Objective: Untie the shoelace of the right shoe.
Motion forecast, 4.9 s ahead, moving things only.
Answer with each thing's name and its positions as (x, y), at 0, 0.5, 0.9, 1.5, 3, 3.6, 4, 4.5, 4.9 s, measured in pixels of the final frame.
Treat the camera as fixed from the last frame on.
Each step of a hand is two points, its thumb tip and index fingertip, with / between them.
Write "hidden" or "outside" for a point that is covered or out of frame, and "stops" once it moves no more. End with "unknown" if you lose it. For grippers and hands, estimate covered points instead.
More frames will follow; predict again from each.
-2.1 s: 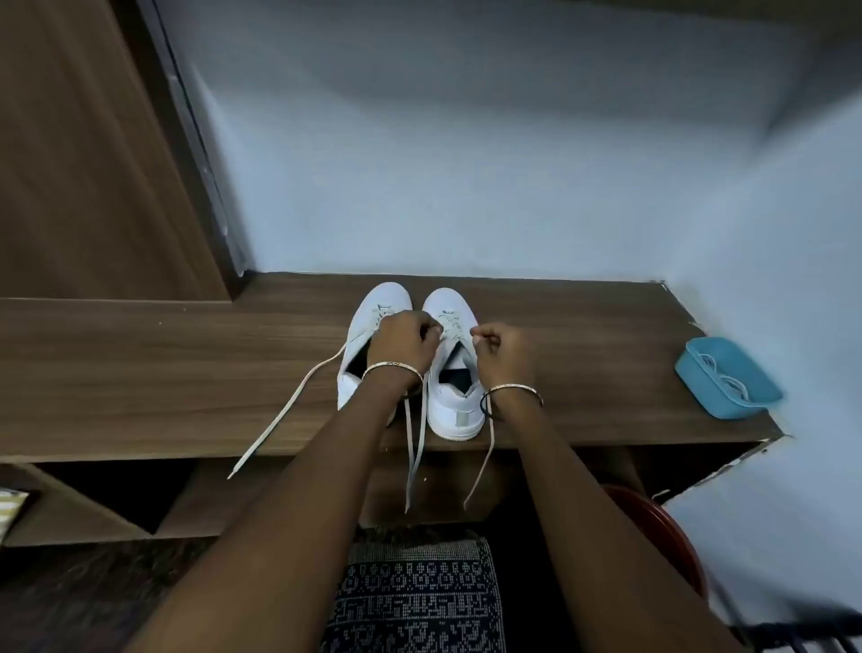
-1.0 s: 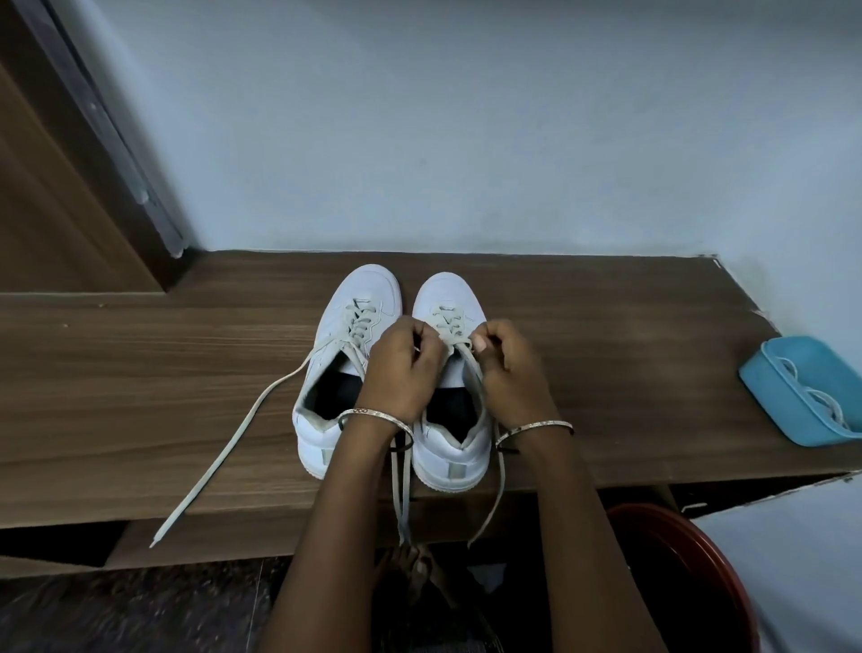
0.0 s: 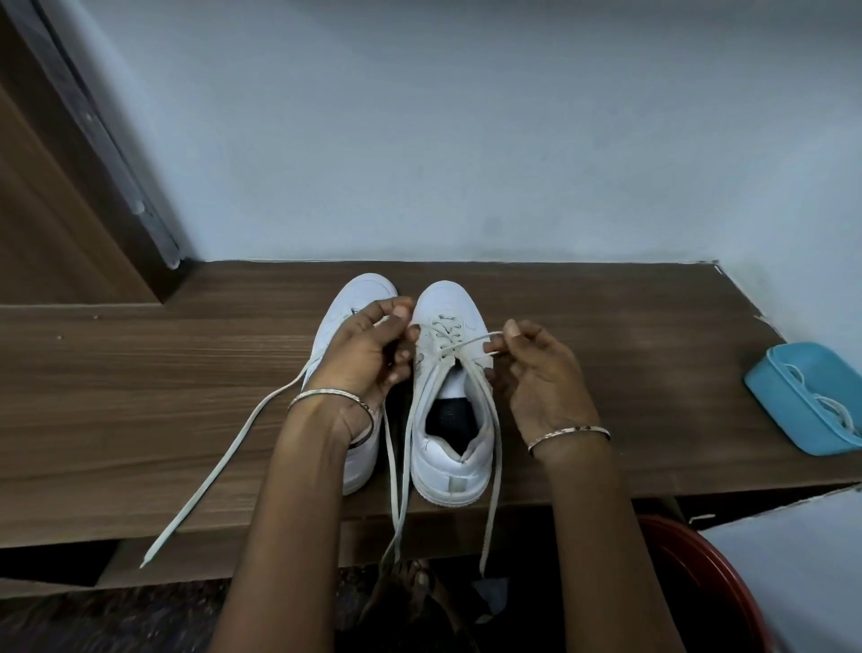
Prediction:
white shoelace: (447, 350) (453, 361) (454, 357) (447, 356) (479, 353) (464, 340) (462, 350) (446, 333) (472, 347)
left hand: (406, 313)/(410, 309) (297, 285)/(291, 292) (429, 306)/(409, 311) (309, 301)/(302, 294) (465, 363)/(468, 349) (448, 334)/(446, 321) (472, 357)/(468, 346) (395, 281)/(405, 309) (482, 348)/(485, 332)
right hand: (500, 329)/(509, 331) (669, 351)/(677, 371) (576, 337)/(579, 336) (469, 362)/(474, 365) (479, 366)/(489, 363) (481, 367)/(492, 361) stops

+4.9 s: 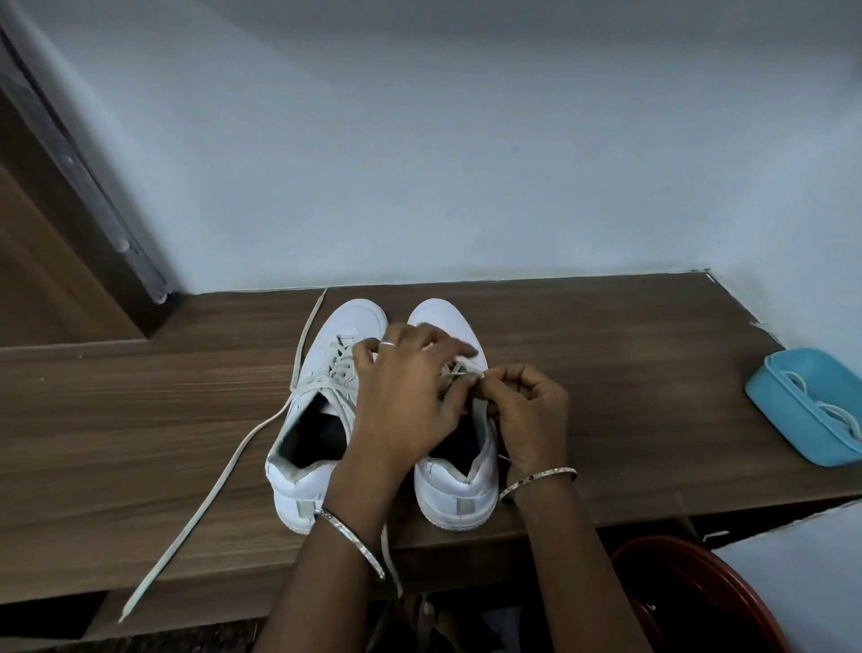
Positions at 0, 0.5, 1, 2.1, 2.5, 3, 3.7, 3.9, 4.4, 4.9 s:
white shoelace: (458, 370) (425, 364) (449, 369) (442, 357) (440, 363) (447, 365) (451, 366) (456, 372) (441, 364) (457, 368)
white sneaker: (453, 413) (451, 414) (450, 415) (447, 414) (447, 413) (445, 416) (447, 419) (447, 426) (444, 431) (454, 431)
left hand: (468, 370)/(471, 354) (368, 321)/(377, 322) (456, 347)/(458, 354) (427, 345)/(412, 331) (443, 383)/(420, 388) (432, 387)/(413, 399) (435, 381)/(420, 395) (437, 384)/(420, 398) (445, 392)/(422, 392) (436, 392)/(420, 388)
right hand: (473, 383)/(481, 381) (469, 388)/(479, 381) (469, 388)/(479, 383) (464, 381)/(462, 357) (456, 371)/(449, 367) (477, 364)/(475, 359) (505, 348)/(512, 351) (535, 363)/(547, 357) (460, 390)/(452, 386) (551, 367)/(556, 365)

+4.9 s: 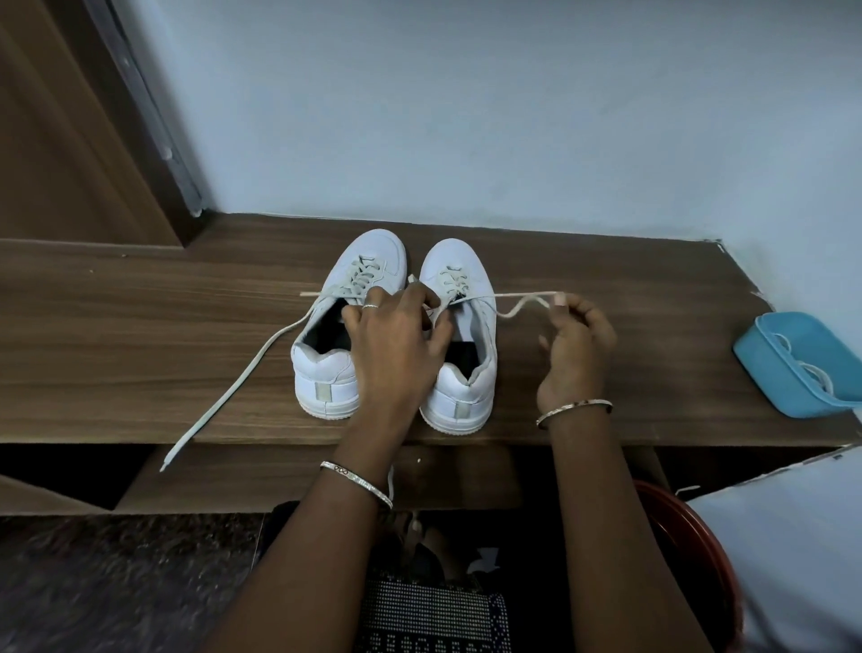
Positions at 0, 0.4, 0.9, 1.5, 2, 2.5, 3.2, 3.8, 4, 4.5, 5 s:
white shoelace: (465, 295) (455, 291) (468, 296) (456, 292) (497, 331) (463, 293) (462, 287) (463, 292) (454, 285) (462, 292) (446, 283)
left hand: (445, 308)/(430, 305) (454, 304)/(436, 308) (449, 311)/(433, 314) (451, 310)/(436, 312) (450, 307)/(436, 308) (462, 310)/(463, 286) (451, 283)/(443, 285) (457, 299)/(456, 292) (433, 270)/(437, 269) (460, 302)/(461, 287) (389, 248)/(393, 247)
right hand: (551, 300)/(556, 298) (467, 310)/(457, 291) (520, 294)/(530, 285) (464, 307)/(460, 295) (558, 302)/(565, 303) (479, 311)/(481, 290) (483, 305)/(485, 309) stops

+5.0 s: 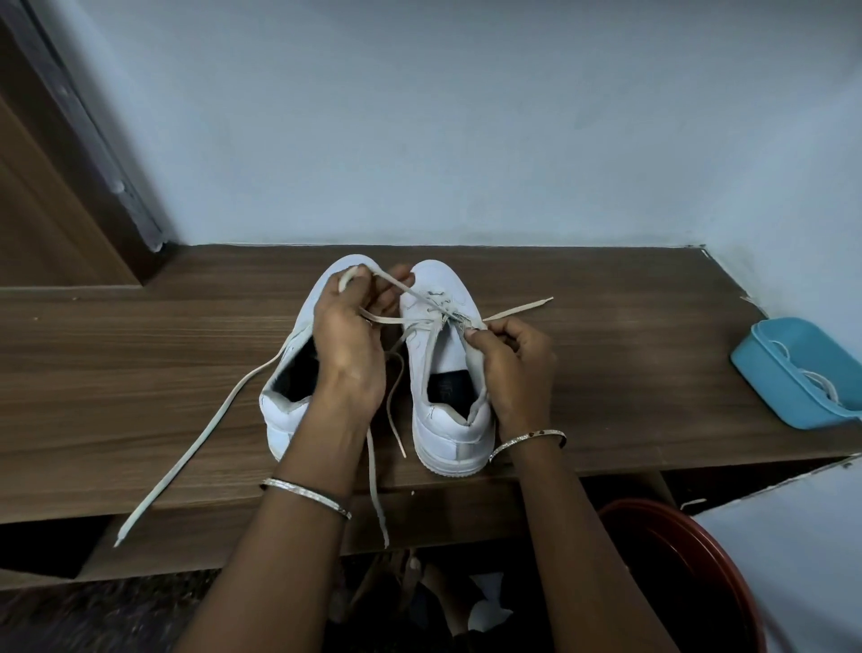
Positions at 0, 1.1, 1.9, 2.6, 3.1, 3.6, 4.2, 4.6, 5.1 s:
white shoelace: (431, 311) (419, 309) (421, 314) (436, 313) (437, 314) (441, 314) (443, 313) (458, 316) (439, 317)
left hand: (367, 277)/(371, 275) (368, 268)/(374, 271) (394, 311)/(391, 305) (436, 330)/(419, 332) (428, 327)/(418, 318) (427, 329)/(415, 323) stops
right hand: (470, 330)/(472, 335) (467, 332)/(468, 336) (468, 333)/(469, 336) (445, 332)/(445, 313) (457, 314)/(458, 316) (472, 312)/(478, 292) (481, 296)/(485, 302) (549, 323)/(557, 322) (444, 331)/(445, 325)

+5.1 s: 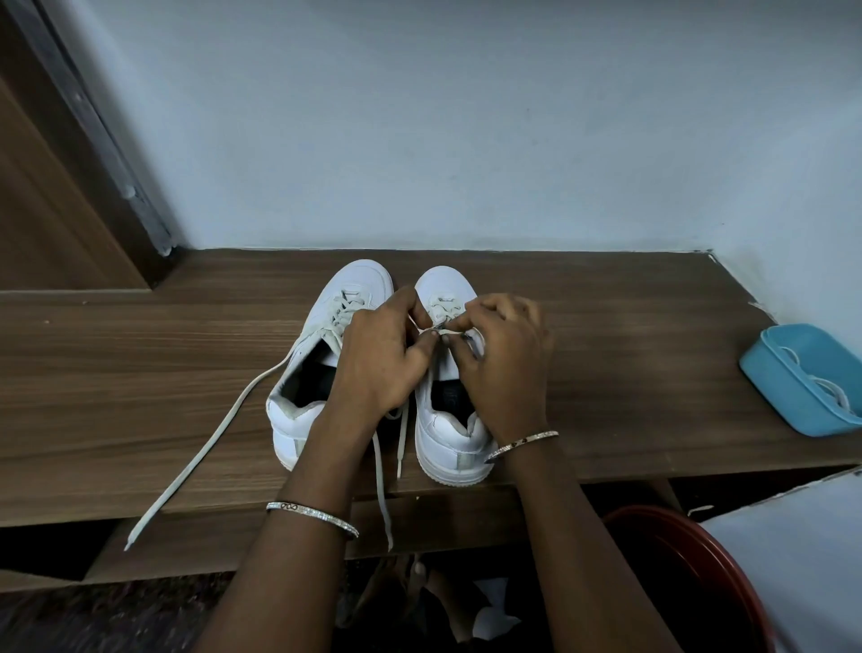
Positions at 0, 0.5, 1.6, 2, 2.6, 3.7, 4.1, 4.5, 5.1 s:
white shoelace: (447, 322) (471, 321) (493, 343) (471, 331) (450, 315) (441, 313) (448, 320) (422, 313) (438, 315)
left hand: (436, 333)/(425, 330) (434, 332)/(426, 332) (436, 333)/(426, 333) (429, 303)/(431, 315) (443, 318)/(450, 308) (416, 313)/(420, 310) (440, 314)/(432, 319) (368, 269)/(377, 282) (418, 293)/(412, 296)
right hand: (452, 336)/(453, 330) (549, 326)/(559, 326) (566, 307)/(560, 310) (528, 315)/(535, 310) (481, 335)/(479, 340) (486, 335)/(480, 346) (489, 336)/(484, 353) stops

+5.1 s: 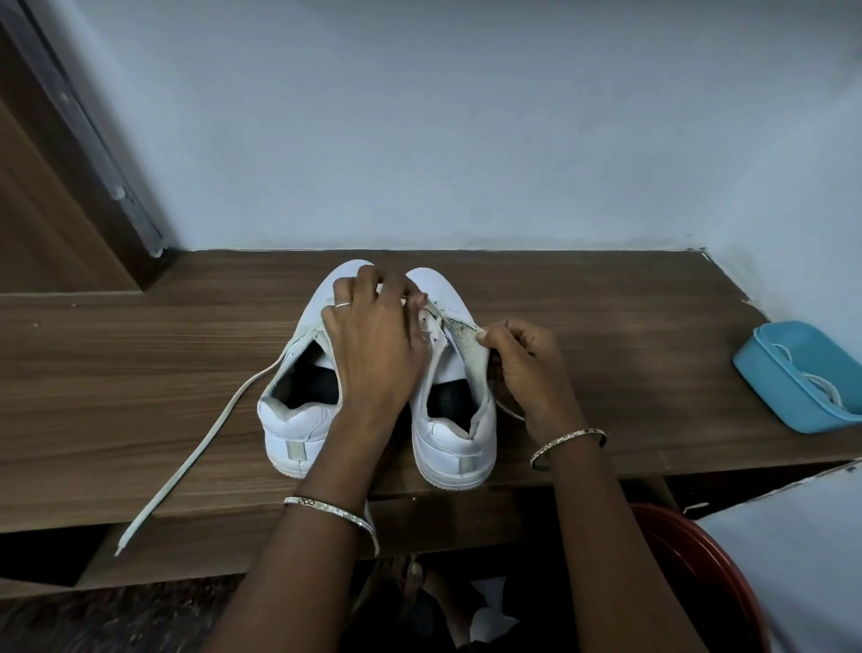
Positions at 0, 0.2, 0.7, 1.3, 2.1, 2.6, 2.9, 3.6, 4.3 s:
white shoelace: (431, 315) (411, 309) (436, 319) (397, 309) (402, 303) (434, 316) (424, 322) (431, 318) (432, 317)
left hand: (411, 294)/(405, 297) (339, 271)/(346, 280) (431, 321)/(431, 323) (307, 278)/(307, 269) (310, 270)/(317, 271) (446, 343)/(429, 329) (429, 339)/(406, 343) (422, 331)/(397, 344) (420, 332)/(401, 344)
right hand: (480, 333)/(479, 353) (481, 335)/(479, 350) (478, 336)/(478, 351) (479, 336)/(474, 347) (480, 337)/(477, 348) (458, 338)/(441, 309) (437, 350)/(428, 320) (471, 312)/(469, 320) (456, 310)/(460, 312)

